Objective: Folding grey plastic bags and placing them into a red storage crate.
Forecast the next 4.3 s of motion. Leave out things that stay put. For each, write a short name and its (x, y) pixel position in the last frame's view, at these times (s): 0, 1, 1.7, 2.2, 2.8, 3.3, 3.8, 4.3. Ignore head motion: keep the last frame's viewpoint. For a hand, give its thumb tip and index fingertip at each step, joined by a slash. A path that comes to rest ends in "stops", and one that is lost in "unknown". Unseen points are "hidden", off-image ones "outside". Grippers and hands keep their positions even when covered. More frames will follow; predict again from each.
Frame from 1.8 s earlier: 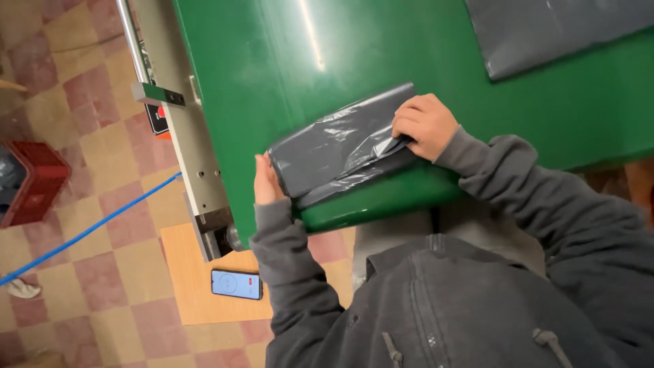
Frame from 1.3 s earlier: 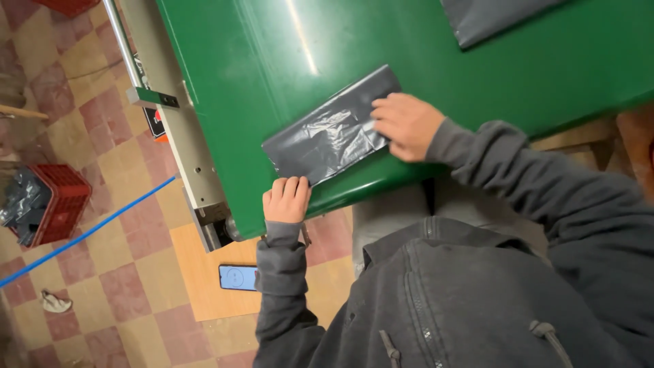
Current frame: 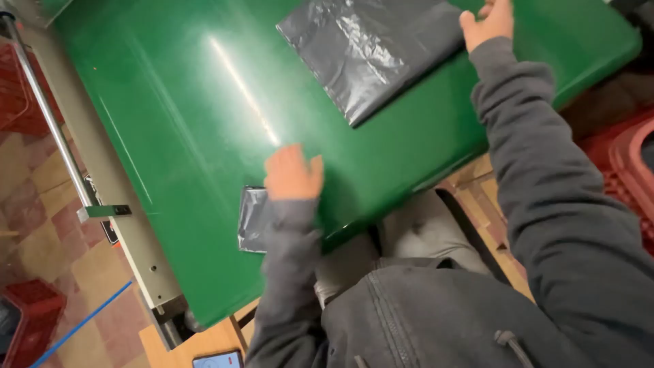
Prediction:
grey plastic bag: (255, 219) (255, 219) (255, 219) (255, 219) (255, 219) (255, 219) (255, 219) (232, 173)
grey plastic bag: (370, 49) (377, 61) (370, 70) (380, 104) (406, 119) (412, 164) (426, 160) (242, 253)
left hand: (312, 163)/(294, 151) (391, 119)/(372, 93) (390, 112)/(372, 89) (293, 107)/(332, 105) (367, 150)/(368, 143) (390, 124)/(398, 148) (401, 130)/(393, 121) (226, 227)/(210, 226)
right hand: (466, 18)/outside (415, 24)/(416, 20) (388, 42)/(387, 21) (420, 87)/(418, 85) (433, 116)/(427, 108) (440, 179)/(424, 177) (461, 151)/(456, 142) (289, 208)/(285, 190)

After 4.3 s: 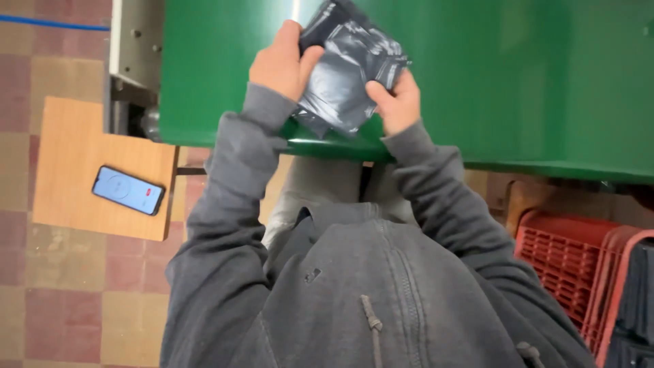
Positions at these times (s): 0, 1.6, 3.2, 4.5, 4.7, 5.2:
grey plastic bag: (349, 77) outside hidden hidden hidden hidden
grey plastic bag: hidden hidden hidden (563, 81) (538, 133) (517, 150)
left hand: (321, 53)/(304, 40) (594, 249)/(622, 244) (435, 213)/(434, 201) (482, 176)/(511, 133) (516, 179)/(510, 177) (490, 173)/(502, 157)
right hand: (377, 90)/(386, 68) outside outside (539, 171)/(528, 171) (542, 190)/(532, 196) (633, 194)/(636, 182)

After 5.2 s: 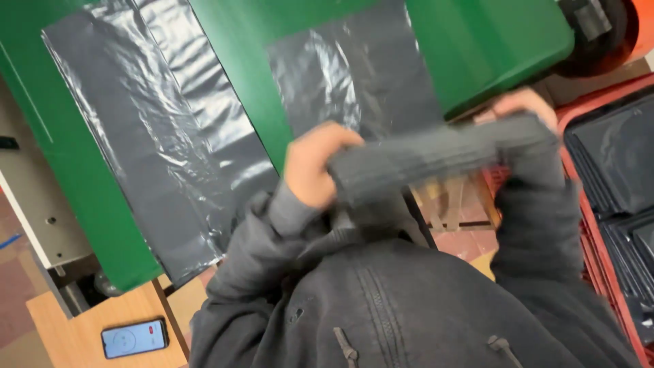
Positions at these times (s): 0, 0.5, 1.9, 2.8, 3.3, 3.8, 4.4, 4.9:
grey plastic bag: (383, 123) (354, 107) (346, 40) (348, 53) (371, 74) (351, 90) (369, 80) (361, 76)
left hand: (355, 157)/(355, 140) (283, 95)/(274, 100) (275, 54)/(279, 33) (262, 62)/(286, 63) (360, 97)/(347, 56) (345, 156)/(333, 155) (336, 90)/(334, 90) (335, 76)/(320, 78)
right hand: (498, 119)/(496, 109) (391, 45)/(403, 14) (394, 5)/outside (422, 41)/(409, 36) (351, 73)/(359, 31) (336, 160)/(332, 125) (389, 106)/(390, 102) (377, 81)/(399, 84)

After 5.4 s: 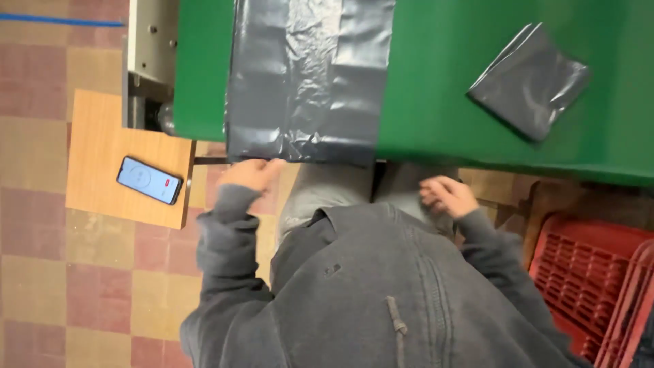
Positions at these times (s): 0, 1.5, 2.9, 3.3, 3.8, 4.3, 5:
grey plastic bag: (310, 72) (333, 80) (339, 92) (319, 80) (322, 59) (341, 71) (433, 43)
left hand: (289, 165)/(271, 176) (238, 112)/(239, 121) (312, 32)/(310, 29) (198, 9)/(238, 16) (267, 77)/(260, 71) (290, 28)/(294, 43) (421, 12)/(418, 5)
right hand: (434, 181)/(429, 182) (369, 139)/(372, 136) (368, 13)/outside (356, 47)/(345, 39) (312, 59)/(295, 43) (351, 61)/(350, 60) (471, 40)/(502, 19)

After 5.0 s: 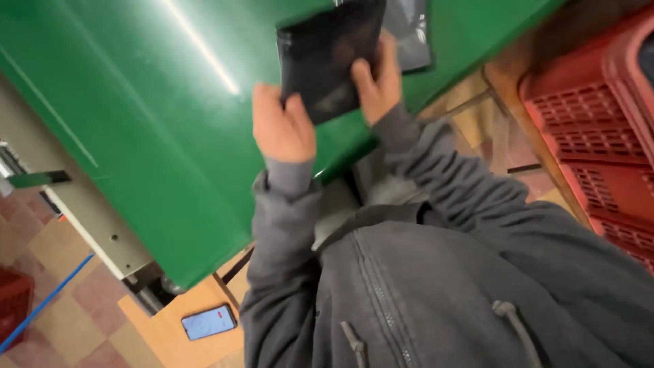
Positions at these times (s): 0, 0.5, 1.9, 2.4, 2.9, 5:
grey plastic bag: (411, 36) (387, 37) (621, 209) outside hidden hidden
grey plastic bag: (329, 59) (398, 21) outside outside hidden hidden
left hand: (293, 99)/(286, 96) (371, 23)/(359, 30) outside (574, 240)/(601, 223) (425, 250)/(426, 244) (393, 187)/(390, 178)
right hand: (355, 72)/(369, 40) (431, 18)/outside outside outside unknown

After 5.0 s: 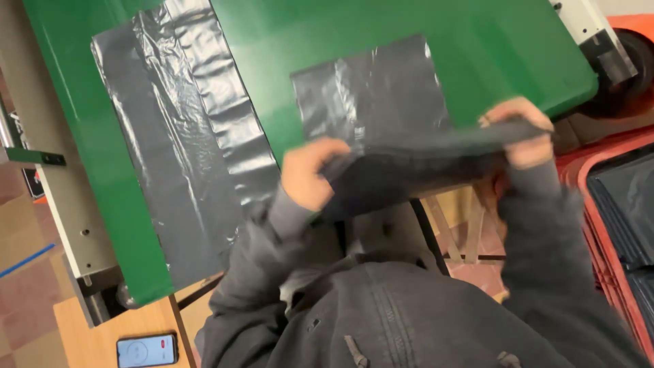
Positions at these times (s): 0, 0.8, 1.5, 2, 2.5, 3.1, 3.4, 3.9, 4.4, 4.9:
grey plastic bag: (388, 138) (375, 128) (377, 105) (378, 104) (400, 115) (406, 133) (411, 144) (368, 162) stops
grey plastic bag: (184, 138) (184, 138) (184, 138) (184, 138) (184, 138) (184, 138) (184, 138) (205, 169) (195, 177) (238, 162)
left hand: (347, 164)/(346, 155) (310, 119)/(306, 116) (263, 136)/(310, 115) (342, 169)/(329, 157) (379, 95)/(378, 124) (392, 124)/(386, 114) (385, 150)/(374, 123) (245, 239)/(222, 186) (228, 236)/(222, 214) (216, 252)/(220, 250)
right hand: (484, 131)/(491, 121) (394, 82)/(395, 58) (428, 74)/(422, 69) (436, 104)/(426, 96) (406, 156)/(396, 145) (420, 122)/(420, 108) (397, 132)/(394, 109) (301, 218)/(300, 169) (268, 218)/(262, 205) (315, 229)/(307, 222)

